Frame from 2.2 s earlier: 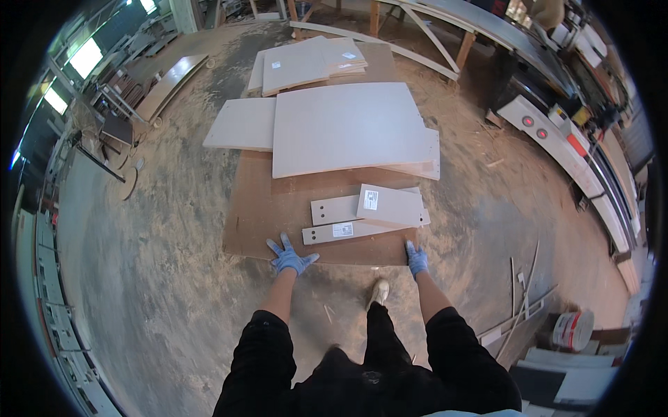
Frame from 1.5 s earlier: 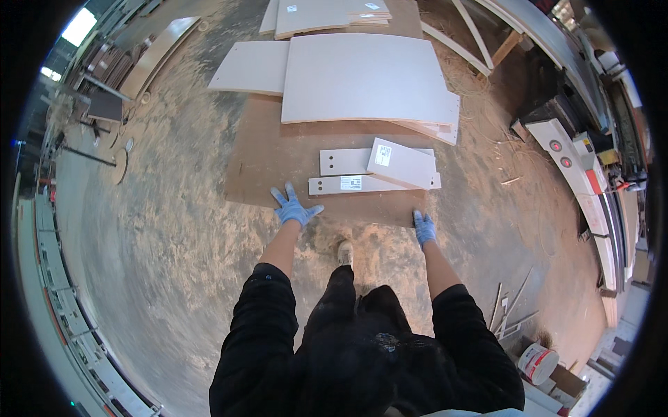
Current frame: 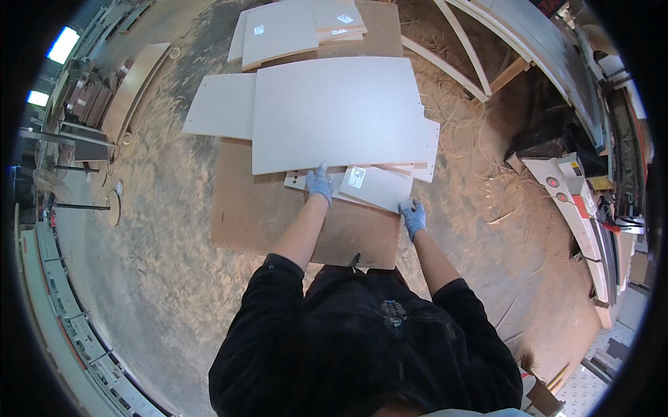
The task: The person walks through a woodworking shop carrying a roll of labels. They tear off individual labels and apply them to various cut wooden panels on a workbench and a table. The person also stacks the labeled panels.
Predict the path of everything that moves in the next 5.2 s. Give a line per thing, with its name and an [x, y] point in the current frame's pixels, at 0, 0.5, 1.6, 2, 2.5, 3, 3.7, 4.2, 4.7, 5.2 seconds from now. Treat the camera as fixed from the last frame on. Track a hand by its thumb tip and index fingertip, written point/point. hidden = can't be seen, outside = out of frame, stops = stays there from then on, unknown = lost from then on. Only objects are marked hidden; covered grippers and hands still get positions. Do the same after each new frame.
large wide white panel: [338, 113] [328, 121] [313, 302] [330, 240] [336, 217] [362, 220] stops
small labeled rectangular panel: [376, 187] [385, 200] [385, 200] [385, 200] [385, 200] [385, 200] [407, 131] [401, 129] [309, 140] [271, 147]
narrow drilled strip: [339, 192] [361, 148] stops
wider drilled strip: [338, 179] hidden [361, 136] stops
left hand: [324, 166]/[317, 168] [306, 160]/[304, 161] [245, 323]/[247, 315] [290, 272]/[298, 268] [333, 258]/[326, 253] [401, 189]/[372, 178] [393, 140]/[360, 150] [397, 142]/[364, 156] [311, 145]/[281, 164] [304, 158]/[286, 158]
right hand: [400, 204]/[413, 200] [423, 213]/[423, 212] [388, 301]/[377, 295] [403, 233]/[401, 227] [424, 238]/[429, 227] [484, 223]/[481, 219] [452, 134]/[449, 133] [425, 121]/[427, 124] [432, 129]/[433, 132] [419, 133]/[418, 136]

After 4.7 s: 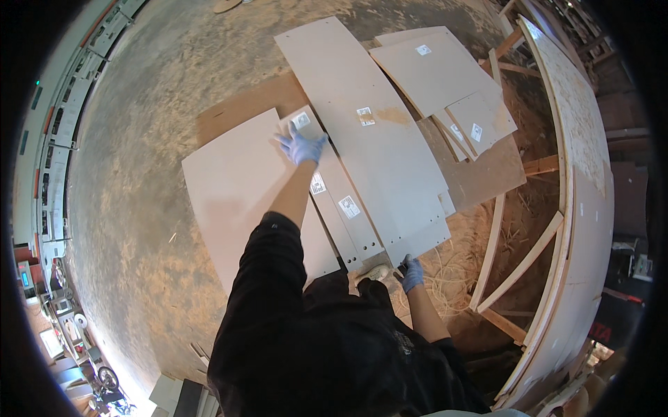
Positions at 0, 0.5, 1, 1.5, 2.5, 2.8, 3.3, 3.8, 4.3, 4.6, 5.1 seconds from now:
small labeled rectangular panel: [306, 133] [297, 105] [307, 115] [307, 115] [307, 115] [307, 115] hidden hidden hidden hidden hidden
long narrow labeled panel: hidden hidden [556, 324] [543, 336] [538, 318] [511, 301] [333, 237] [324, 175] [332, 170] stops
left hand: [325, 141]/[293, 122] [316, 141]/[311, 125] [398, 152]/[397, 130] [473, 278]/[477, 264] [524, 300]/[537, 278] [477, 290]/[478, 261] [319, 275]/[301, 273] [334, 191]/[317, 183] [470, 239]/[471, 230] [483, 261]/[482, 252] [470, 280]/[462, 272]
right hand: [405, 254]/[404, 256] [394, 242]/[393, 243] [450, 297]/[449, 297] [527, 355]/[527, 350] [523, 372]/[524, 363] [540, 301]/[536, 288] [451, 262]/[441, 254] [492, 284]/[487, 282] [540, 302]/[539, 299] [556, 253]/[553, 255] [551, 232]/[543, 229]

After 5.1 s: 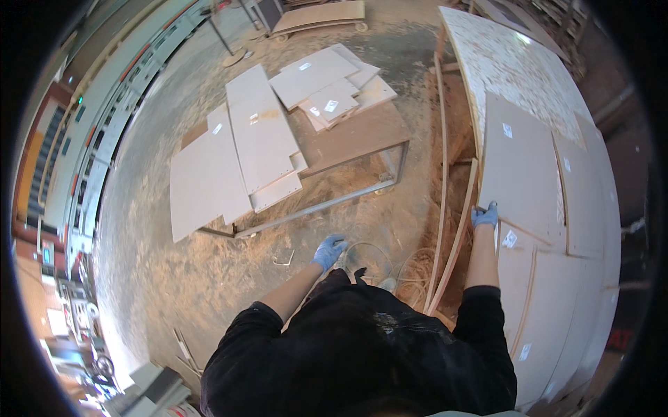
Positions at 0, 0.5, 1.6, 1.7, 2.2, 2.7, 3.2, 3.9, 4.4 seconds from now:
labeled panel with corner holes: [520, 167] [471, 176] [330, 81] [356, 82] stops
large labeled rectangular panel: [548, 323] [548, 323] [548, 323] [548, 323] [562, 306] [562, 311] [536, 290] [503, 241] [383, 119]
left hand: [348, 244]/[345, 238] [437, 210]/[433, 210] [341, 139]/[339, 130] [382, 155]/[384, 143] [513, 234]/[524, 221] [511, 244]/[517, 228] [473, 279]/[473, 277] [475, 253]/[475, 250] [341, 127]/[346, 133]
right hand: [493, 199]/[486, 201] [440, 238]/[436, 235] [471, 246]/[475, 246] [493, 296]/[499, 301] [497, 382]/[493, 396] [491, 386]/[490, 396] [441, 361]/[439, 359] [448, 351]/[449, 339] [416, 189]/[417, 180]

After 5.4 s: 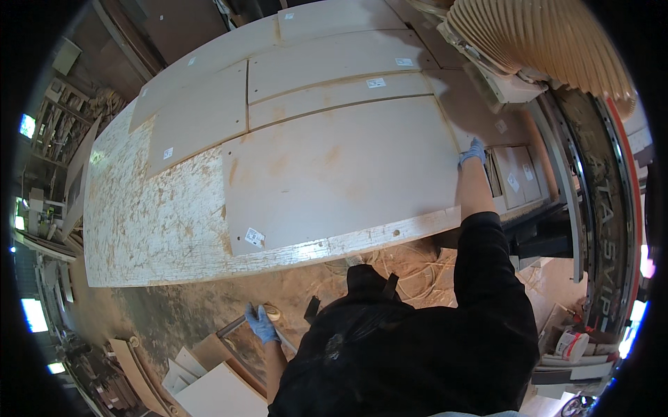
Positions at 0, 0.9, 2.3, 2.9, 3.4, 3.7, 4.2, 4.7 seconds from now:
square labeled panel: [478, 109] [479, 110] [260, 354] [224, 395] stops
labeled panel with corner holes: [198, 117] [198, 117] [198, 117] [198, 117] [204, 129] [190, 139] [180, 150] [186, 144]
left hand: [260, 307]/[249, 302] [250, 311]/[241, 310] [297, 383]/[294, 372] [290, 401]/[297, 394] [255, 354]/[259, 350] [246, 342]/[252, 339] [213, 268]/[221, 265] [233, 176]/[238, 178]
right hand: [476, 137]/[471, 144] [477, 135]/[477, 143] [298, 324]/[292, 315] [233, 281]/[233, 276] [265, 127]/[279, 112] [249, 158]/[257, 148] [242, 164]/[245, 164] [260, 174]/[259, 169]

